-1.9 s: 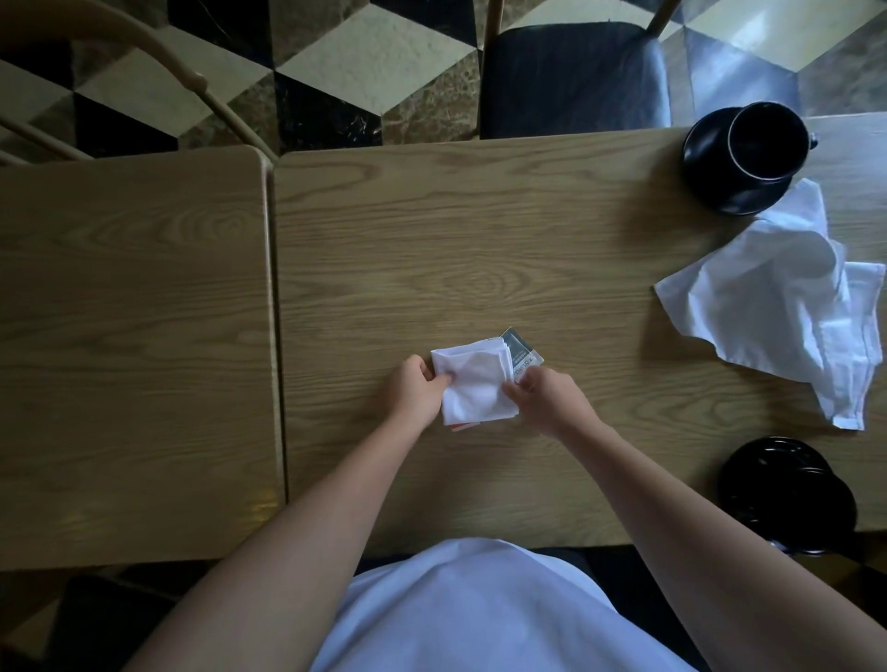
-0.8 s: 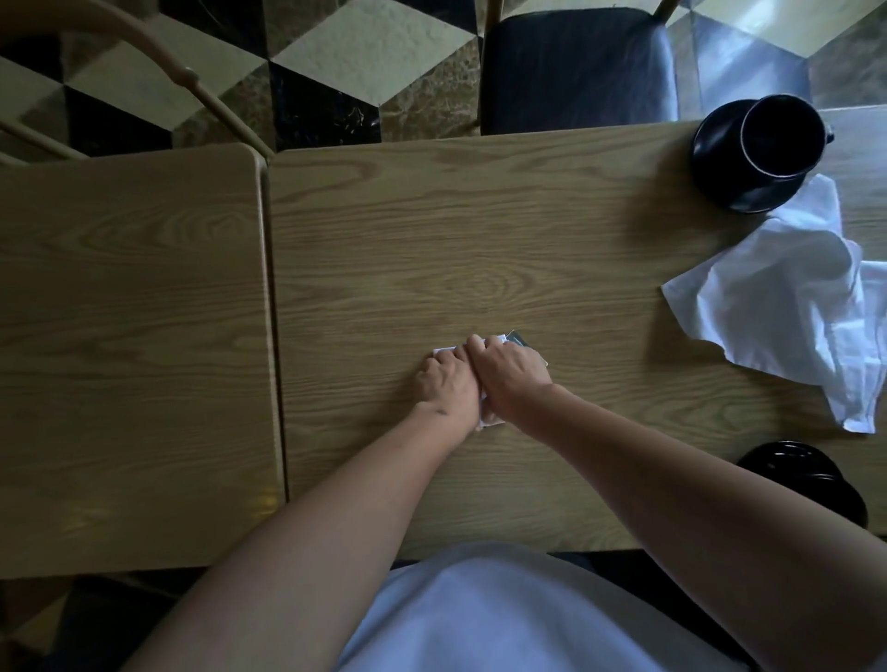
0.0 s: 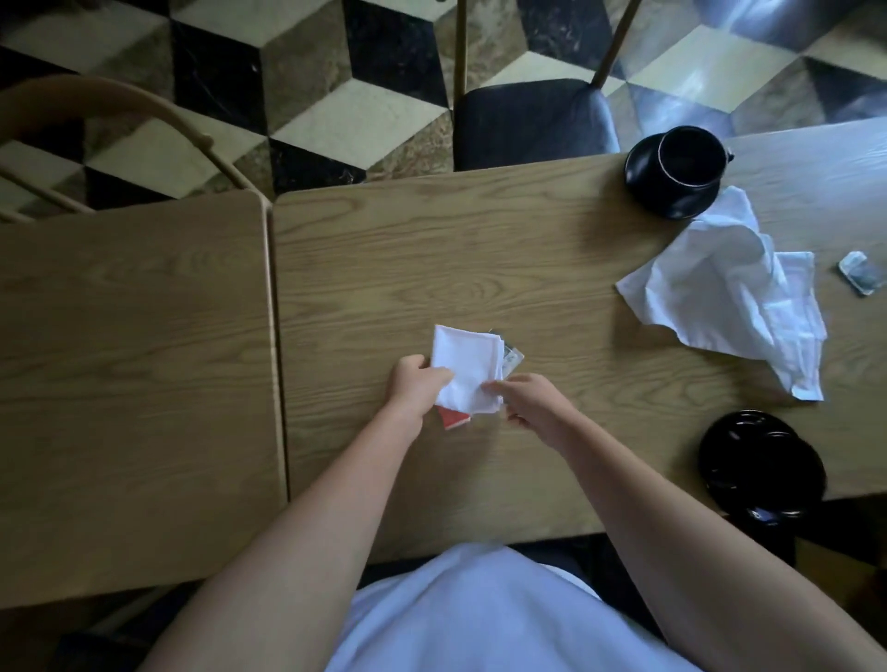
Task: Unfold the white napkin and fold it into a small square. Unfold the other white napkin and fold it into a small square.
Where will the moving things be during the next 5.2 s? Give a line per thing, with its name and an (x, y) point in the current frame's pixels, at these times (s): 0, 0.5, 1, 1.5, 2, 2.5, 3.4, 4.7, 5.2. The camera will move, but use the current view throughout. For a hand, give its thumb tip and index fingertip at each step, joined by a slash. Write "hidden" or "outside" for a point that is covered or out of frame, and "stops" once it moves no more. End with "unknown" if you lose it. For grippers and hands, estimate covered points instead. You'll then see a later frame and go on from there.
white cloth napkin: (467, 369) (581, 422) (628, 466) (631, 473) stops
white cloth napkin: (729, 290) (729, 290) (729, 290) (729, 290) (729, 290) (747, 271) (466, 178) (432, 358) (434, 329)
left hand: (448, 379)/(445, 376) (549, 420)/(549, 412) (608, 480)/(612, 483) (642, 435)/(605, 407) (710, 310)/(680, 314) (761, 284)/(742, 280) (237, 35)/(272, 61) (292, 430)/(309, 437) (293, 312)/(299, 315)
right hand: (486, 388)/(492, 398) (603, 447)/(608, 462) (685, 486)/(676, 503) (692, 462)/(698, 463) (751, 348)/(743, 351) (797, 309)/(803, 316) outside/(699, 13) (604, 416)/(605, 406) (552, 288)/(552, 282)

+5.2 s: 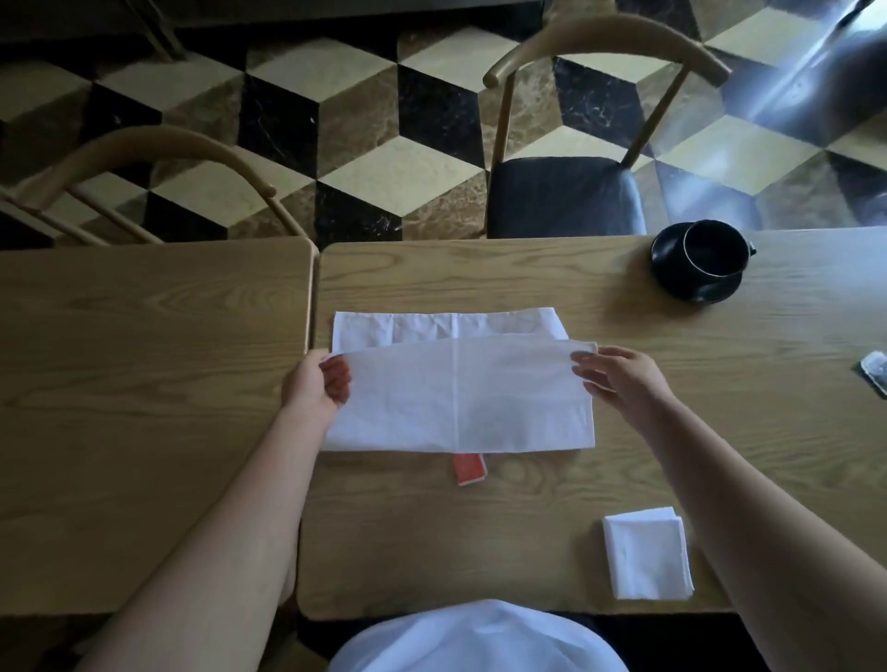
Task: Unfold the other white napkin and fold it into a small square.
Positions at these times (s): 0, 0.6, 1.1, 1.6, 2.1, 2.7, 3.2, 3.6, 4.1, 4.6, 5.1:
white cloth napkin: (457, 385) (457, 372) (456, 376) (460, 422) (478, 434) (494, 389) (460, 219) (453, 404) (453, 431) (450, 378) (451, 356)
left hand: (329, 357)/(336, 362) (336, 324)/(335, 335) (347, 413)/(342, 417) (342, 472)/(348, 476) (426, 507)/(434, 503) (383, 322)/(398, 329) (362, 181)/(379, 186) (389, 511)/(398, 525) (394, 533)/(394, 559) (384, 369)/(382, 388) (393, 307)/(398, 309)
right hand: (576, 361)/(576, 354) (566, 334)/(578, 338) (567, 399)/(578, 415) (584, 450)/(588, 454) (458, 503)/(445, 547) (539, 353)/(548, 359) (590, 212)/(594, 212) (530, 510)/(538, 509) (537, 537)/(546, 537) (518, 372)/(519, 370) (507, 310)/(505, 313)

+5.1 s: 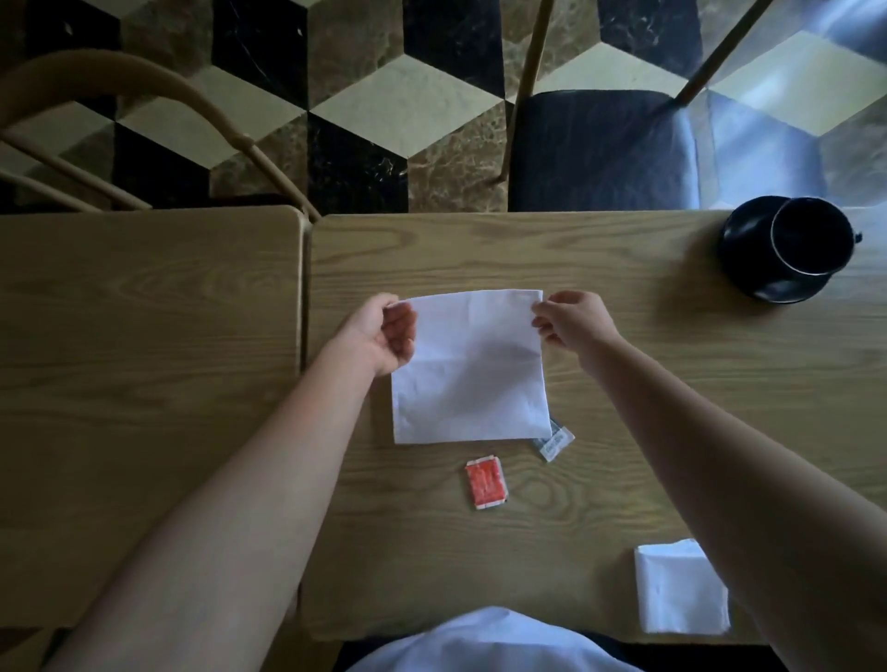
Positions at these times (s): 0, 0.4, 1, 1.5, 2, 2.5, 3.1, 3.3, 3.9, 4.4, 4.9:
white cloth napkin: (470, 367) (469, 363) (469, 371) (483, 372) (567, 401) (524, 485) (533, 511) (514, 514) (491, 521) (490, 504) (490, 482)
left hand: (401, 305)/(407, 310) (432, 342)/(439, 356) (403, 428)/(399, 440) (441, 405)/(445, 390) (493, 441)/(549, 388) (429, 443)/(438, 443) (434, 510)/(433, 512) (432, 552)/(425, 543) (415, 557)/(407, 543) (418, 509)/(418, 504) (420, 452)/(421, 465)
right hand: (539, 310)/(537, 315) (522, 336)/(526, 323) (559, 418)/(559, 426) (549, 420)/(557, 437) (572, 416)/(542, 447) (621, 485)/(632, 496) (634, 524)/(653, 524) (590, 559)/(604, 561) (569, 578)/(580, 561) (572, 537)/(571, 540) (545, 485)/(545, 478)

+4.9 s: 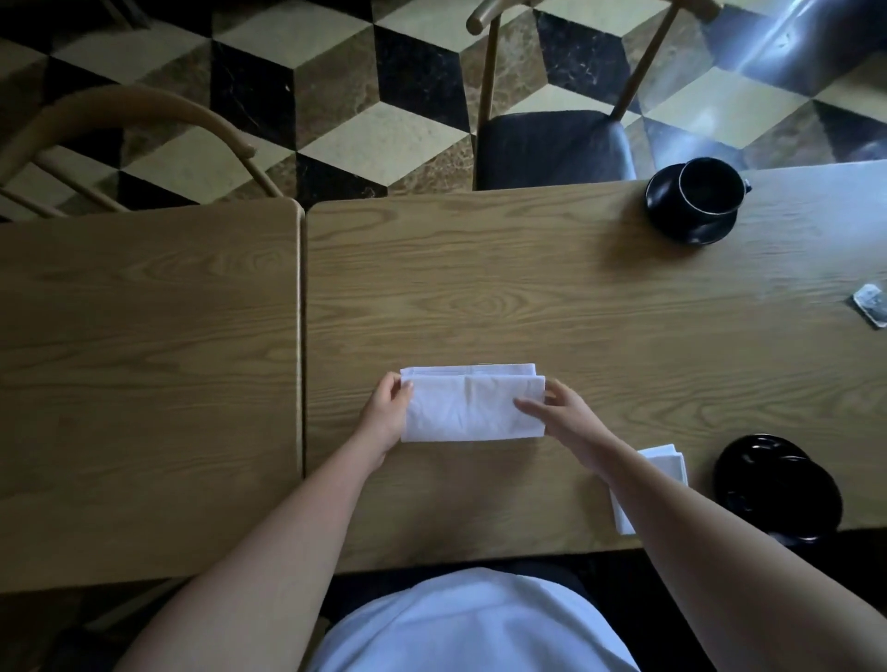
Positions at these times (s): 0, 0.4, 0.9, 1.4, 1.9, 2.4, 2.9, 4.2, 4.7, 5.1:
white cloth napkin: (471, 403) (473, 401) (472, 398) (476, 390) (473, 402) (473, 401) (470, 402) (462, 428) (456, 419) (449, 393)
left hand: (409, 385)/(411, 394) (404, 373)/(404, 388) (410, 383)/(392, 385) (445, 423)/(443, 421) (429, 436)/(419, 423) (400, 420)/(410, 415) (409, 416)/(417, 398) (434, 456)/(413, 427) (436, 434)/(442, 425) (409, 418)/(435, 422)
right hand: (518, 399)/(519, 397) (527, 390)/(518, 385) (544, 378)/(554, 381) (459, 422)/(455, 418) (521, 427)/(538, 417) (536, 412)/(538, 426) (506, 375)/(521, 367) (479, 483)/(478, 487) (469, 445)/(469, 422) (487, 420)/(469, 429)

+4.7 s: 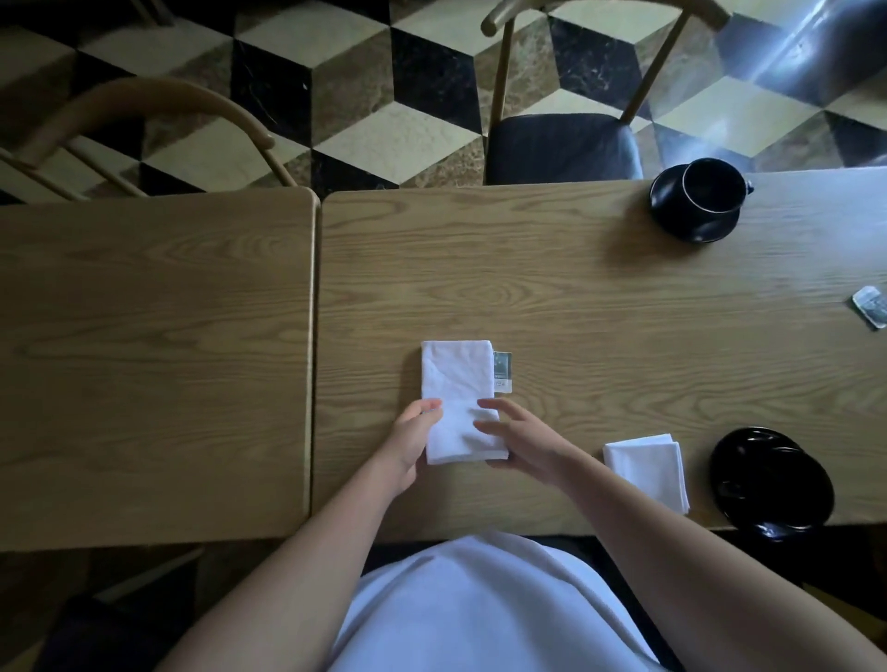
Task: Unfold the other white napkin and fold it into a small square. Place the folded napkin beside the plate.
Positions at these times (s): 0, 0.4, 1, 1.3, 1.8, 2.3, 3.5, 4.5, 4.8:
white cloth napkin: (460, 400) (454, 376) (449, 372) (451, 372) (451, 372) (455, 372) (456, 368) (772, 277) (827, 221)
left hand: (440, 414)/(446, 407) (415, 398)/(440, 402) (428, 354)/(422, 369) (431, 350)/(420, 360) (435, 389)/(440, 371) (437, 354)/(438, 352) (444, 374)/(438, 376) (754, 298)/(758, 273) (819, 253)/(823, 240)
right hand: (472, 424)/(473, 404) (490, 402)/(472, 411) (467, 364)/(489, 376) (473, 357)/(485, 373) (463, 397)/(460, 360) (464, 379)/(460, 355) (474, 375)/(484, 385) (785, 300)/(777, 296) (843, 247)/(848, 237)

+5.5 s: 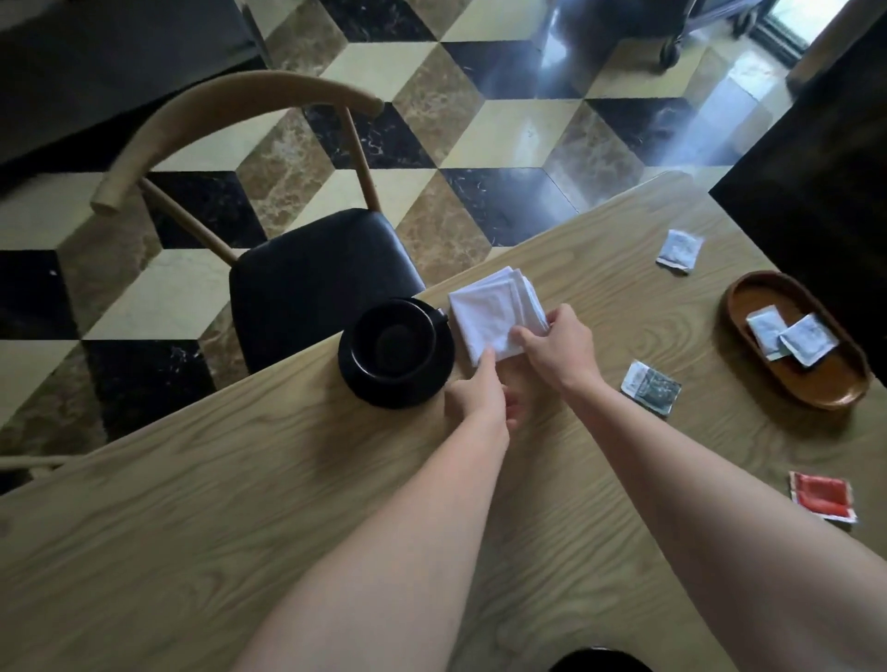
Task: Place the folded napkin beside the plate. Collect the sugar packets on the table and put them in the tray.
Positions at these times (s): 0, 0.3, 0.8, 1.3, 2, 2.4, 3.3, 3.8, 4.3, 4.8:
left hand: (487, 349)/(505, 383) (417, 548)/(431, 575) outside outside outside unknown
right hand: (516, 329)/(539, 329) (482, 421)/(524, 401) outside outside outside unknown

